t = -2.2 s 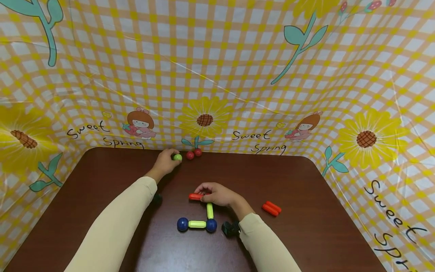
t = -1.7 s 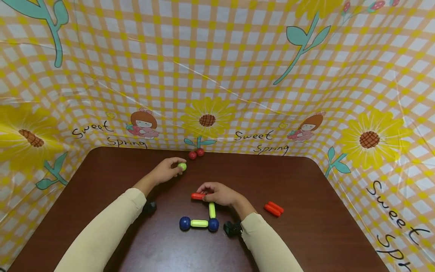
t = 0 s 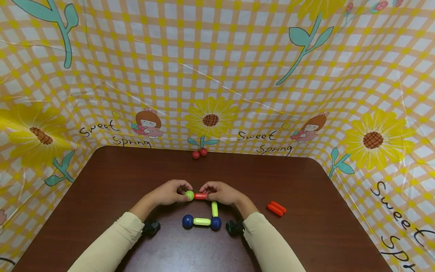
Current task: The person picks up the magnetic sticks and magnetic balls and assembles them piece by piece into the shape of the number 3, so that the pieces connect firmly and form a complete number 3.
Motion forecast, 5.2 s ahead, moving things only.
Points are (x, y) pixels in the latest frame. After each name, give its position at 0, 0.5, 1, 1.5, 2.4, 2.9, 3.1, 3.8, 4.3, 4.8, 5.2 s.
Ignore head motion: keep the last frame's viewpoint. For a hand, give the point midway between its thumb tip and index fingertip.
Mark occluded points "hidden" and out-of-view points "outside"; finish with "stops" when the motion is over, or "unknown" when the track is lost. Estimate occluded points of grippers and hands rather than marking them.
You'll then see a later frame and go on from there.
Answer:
red magnetic stick: (275, 210) (275, 210) (274, 210) (273, 210) (264, 206) (238, 189) (229, 186) (216, 182) stops
right hand: (215, 194) (223, 185) (271, 196) (285, 207) (273, 205) (250, 189) (241, 186) (228, 182) stops

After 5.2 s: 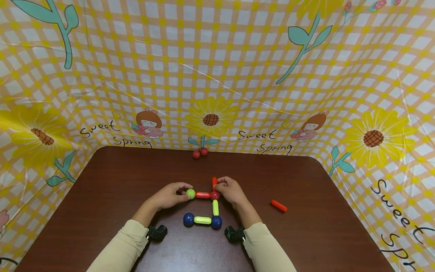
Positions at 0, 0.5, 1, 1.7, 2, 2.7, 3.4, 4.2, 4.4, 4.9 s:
red magnetic ball: (196, 154) (196, 154) (196, 154) (196, 154) (197, 154) (196, 155) (209, 166) (214, 173) stops
left hand: (203, 192) (204, 192) (204, 190) (206, 158) (207, 154) (212, 156) (224, 162) (229, 171) (227, 169) (211, 183)

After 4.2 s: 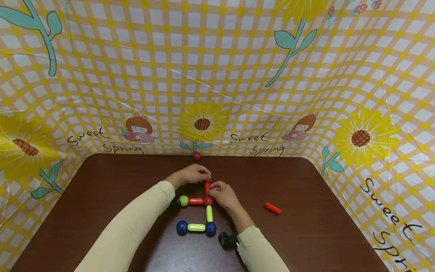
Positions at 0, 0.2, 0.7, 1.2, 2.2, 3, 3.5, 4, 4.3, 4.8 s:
red magnetic stick: (273, 208) (273, 208) (273, 208) (273, 208) (273, 208) (273, 208) (272, 208) (271, 207) (262, 199) (234, 185)
left hand: (222, 175) (220, 173) (204, 188) (200, 197) stops
right hand: (220, 189) (220, 189) (220, 189) (220, 188) (224, 187) (281, 196) (281, 205) (280, 205) (271, 198) (243, 185)

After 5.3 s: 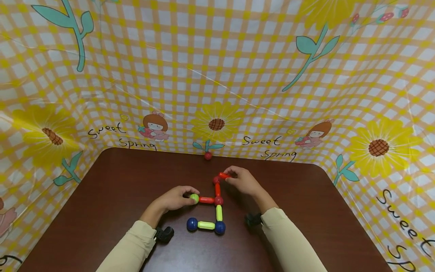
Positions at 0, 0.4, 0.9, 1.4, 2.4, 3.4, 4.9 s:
red magnetic stick: (225, 177) (213, 173) (208, 175) (207, 177) stops
red magnetic ball: (208, 156) (208, 156) (208, 156) (208, 156) (208, 156) (209, 155) (199, 168)
left hand: (210, 197) (210, 197) (210, 197) (210, 197) (210, 185) (220, 155) (211, 167)
right hand: (236, 176) (223, 173) (220, 174) (219, 176) stops

